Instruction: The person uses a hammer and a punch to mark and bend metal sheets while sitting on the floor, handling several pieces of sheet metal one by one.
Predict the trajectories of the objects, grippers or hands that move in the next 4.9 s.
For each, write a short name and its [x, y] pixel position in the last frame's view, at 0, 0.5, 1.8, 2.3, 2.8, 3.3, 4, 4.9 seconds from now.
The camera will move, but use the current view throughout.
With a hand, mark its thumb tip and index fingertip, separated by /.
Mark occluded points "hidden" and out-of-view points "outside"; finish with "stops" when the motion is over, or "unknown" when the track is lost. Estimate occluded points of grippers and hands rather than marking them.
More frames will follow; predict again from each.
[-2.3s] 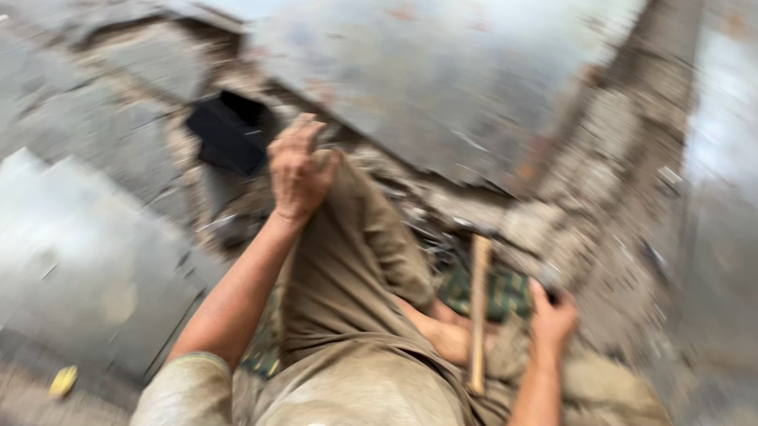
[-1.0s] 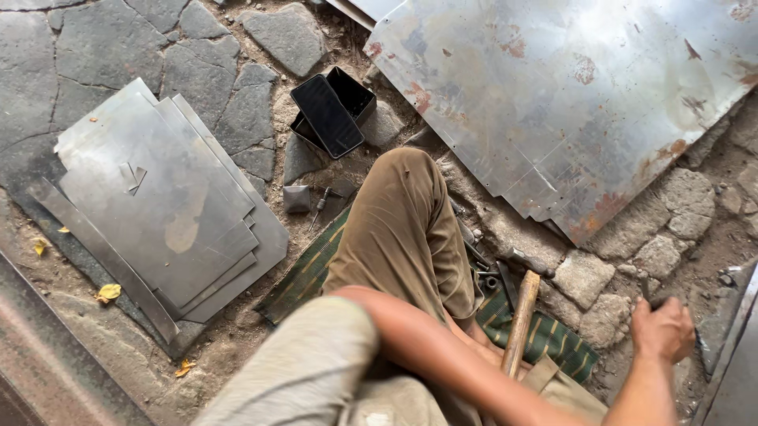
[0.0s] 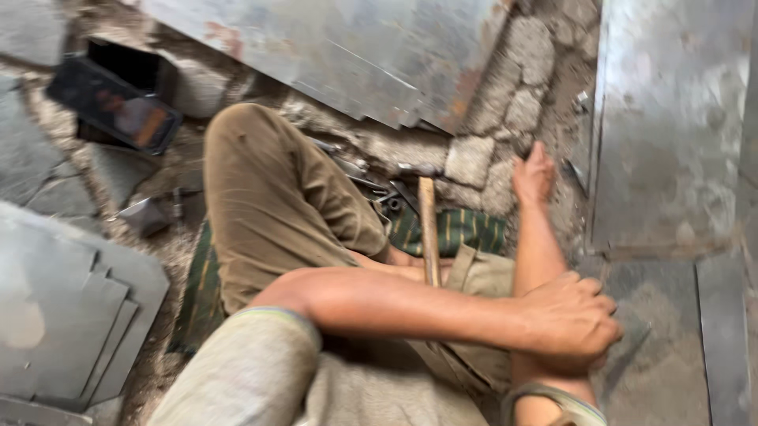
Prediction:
wooden-handled hammer: [429, 225] [429, 225] [429, 225] [429, 225] [429, 225] [429, 225] [460, 98] [437, 234]
small metal strip: [525, 148] [482, 143] [481, 158] [428, 105] [427, 102] [426, 108] stops
left hand: [597, 365]/[590, 338] [562, 388]/[548, 369] [413, 111]/[397, 100] [412, 106]/[406, 96] [421, 109]/[407, 100] stops
right hand: [515, 156]/[532, 143] [480, 159]/[485, 161] [476, 178]/[482, 143] [422, 124]/[437, 91] [421, 124]/[435, 93] [433, 207]/[455, 207] [452, 135]/[476, 107] [435, 215]/[451, 213]

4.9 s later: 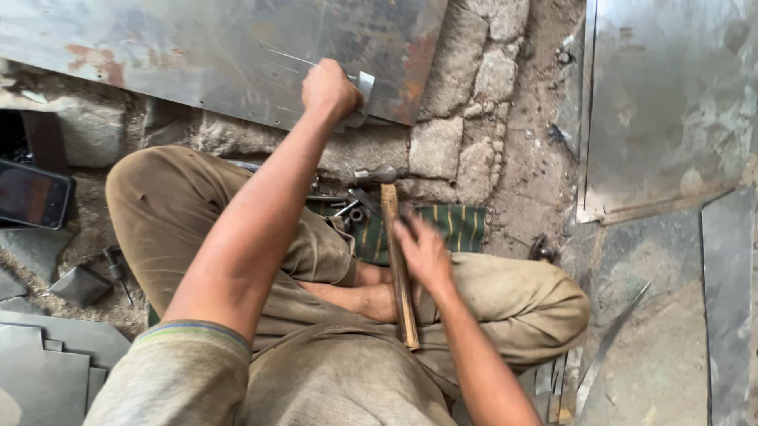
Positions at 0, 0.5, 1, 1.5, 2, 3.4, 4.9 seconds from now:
wooden-handled hammer: [397, 254] [397, 254] [397, 254] [397, 254] [397, 254] [407, 144] [607, 187]
dark cylindrical rivet setter: [405, 222] [466, 187] [450, 162] [398, 99] [383, 93] hidden hidden
right hand: [397, 221]/[415, 211] [455, 191]/[467, 185] [442, 163]/[453, 153] [386, 102]/[392, 92] [374, 96]/[380, 87] [411, 174]/[420, 168] [479, 186]/[478, 154]

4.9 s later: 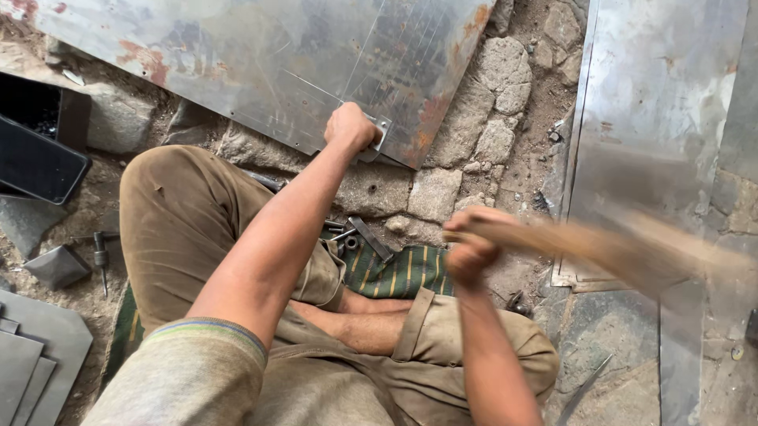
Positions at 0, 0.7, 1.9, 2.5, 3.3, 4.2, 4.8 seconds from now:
wooden-handled hammer: [586, 248] [444, 173] [434, 257] [410, 311] [410, 311] [661, 302] [444, 193]
dark cylindrical rivet setter: hidden hidden hidden [380, 183] [392, 138] hidden hidden
left hand: [378, 139]/[367, 139] [379, 138]/[364, 131] [365, 148]/[346, 134] [362, 151]/[343, 136] [366, 151]/[346, 139] [359, 146]/[341, 134] [352, 139]/[344, 130]
right hand: [481, 232]/[481, 206] [436, 210]/[430, 221] [432, 248]/[423, 272] [374, 181]/[380, 171] [386, 147]/[396, 135] [526, 303]/[531, 267] [435, 227]/[434, 229]

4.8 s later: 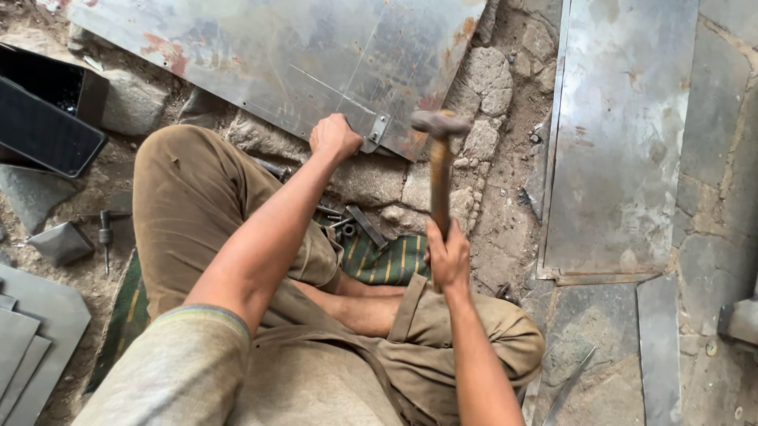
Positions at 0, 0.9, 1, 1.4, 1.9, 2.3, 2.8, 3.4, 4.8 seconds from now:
wooden-handled hammer: [439, 189] [420, 175] [417, 175] [404, 172] [418, 179] [657, 300] [636, 212] [448, 217] [431, 276]
large notched rusty metal sheet: [308, 59] [308, 59] [308, 59] [308, 59] [308, 59] [308, 59] [308, 59] [308, 59] outside
left hand: [352, 140]/[344, 132] [354, 135]/[345, 132] [355, 135]/[345, 132] [358, 134]/[346, 132] [350, 131]/[346, 129] [362, 145]/[348, 98] [360, 143]/[349, 93] [327, 137]/[332, 99] [420, 161]/[427, 138]
right hand: [432, 219]/[430, 223] [421, 211]/[425, 220] [418, 209]/[423, 218] [405, 206]/[414, 214] [423, 208]/[424, 206] [658, 320]/[671, 265] [580, 259]/[558, 232] [450, 243]/[433, 258] [665, 84]/[680, 62]

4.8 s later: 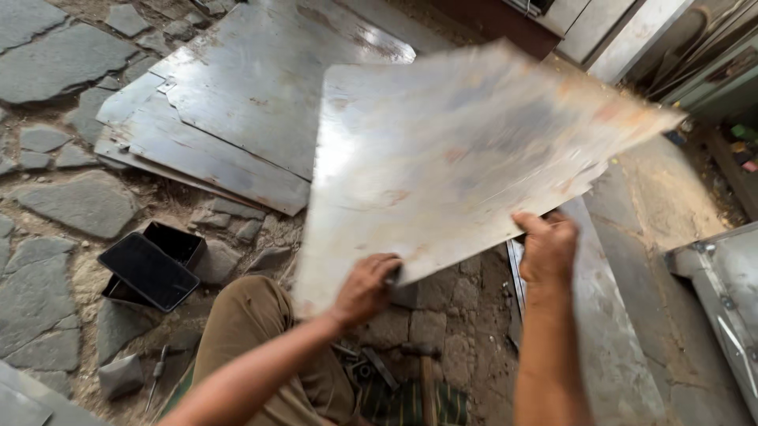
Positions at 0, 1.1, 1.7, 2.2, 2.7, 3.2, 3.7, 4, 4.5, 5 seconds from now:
wooden-handled hammer: [428, 385] [428, 385] [556, 303] [489, 256] [415, 295] [444, 335] stops
large notched rusty metal sheet: [456, 166] [407, 211] [410, 214] [408, 215] [405, 219] [415, 237] [415, 237] [415, 237] [416, 223] [415, 222]
hollow steel nut die: [362, 372] [362, 372] [362, 372] [362, 372] [362, 372] [362, 372] [407, 338] [427, 323] [391, 317] [372, 277]
slim steel punch: [337, 322] [337, 322] [337, 322] [337, 322] [337, 322] [337, 322] [366, 322] [340, 258] [338, 243] [333, 226]
left hand: [400, 275]/[403, 259] [347, 263]/[336, 256] [357, 259]/[341, 254] [354, 258]/[338, 252] [347, 256]/[331, 248] [334, 315]/[331, 312] [357, 328]/[350, 330] [345, 269]/[345, 266] [352, 257]/[347, 257] [347, 241]/[342, 244]
right hand: [520, 218]/[523, 208] [413, 354]/[423, 356] [558, 314]/[551, 283] [474, 321]/[468, 317] [418, 333]/[415, 343] [404, 355]/[412, 337] [413, 332]/[411, 327] [442, 326]/[429, 317] [385, 313]/[392, 302] [371, 276]/[382, 267]

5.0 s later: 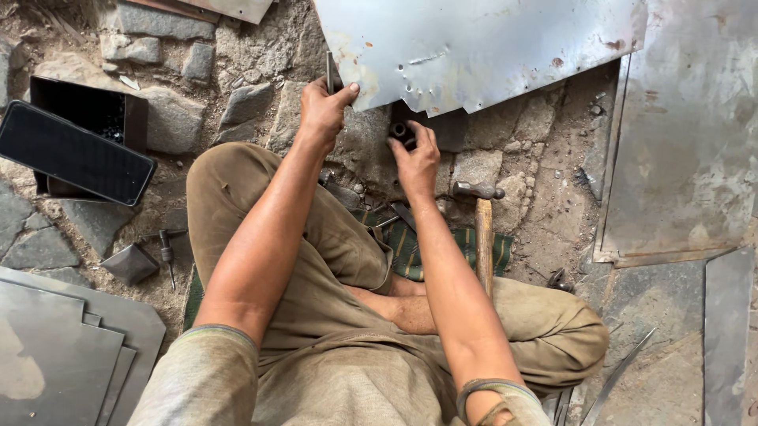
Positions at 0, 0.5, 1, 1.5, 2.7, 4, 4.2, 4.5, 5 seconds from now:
wooden-handled hammer: [484, 237] [484, 237] [484, 237] [483, 280] [536, 235] [717, 340] [497, 206] [495, 188] [502, 188]
large notched rusty metal sheet: [468, 47] [470, 77] [467, 85] [486, 125] stops
slim steel punch: [329, 73] [332, 107] [331, 121] [294, 90] [415, 112] stops
left hand: [358, 90]/[352, 93] [354, 117]/[346, 120] [352, 133]/[346, 127] [315, 102]/[317, 97] [415, 122]/[408, 110] stops
right hand: [397, 139]/[413, 125] [445, 132]/[447, 134] [437, 143]/[439, 146] [466, 198]/[485, 187] [526, 263]/[506, 262] [601, 271]/[575, 249] [495, 218]/[483, 220] [487, 220]/[477, 223] [474, 215]/[464, 219]

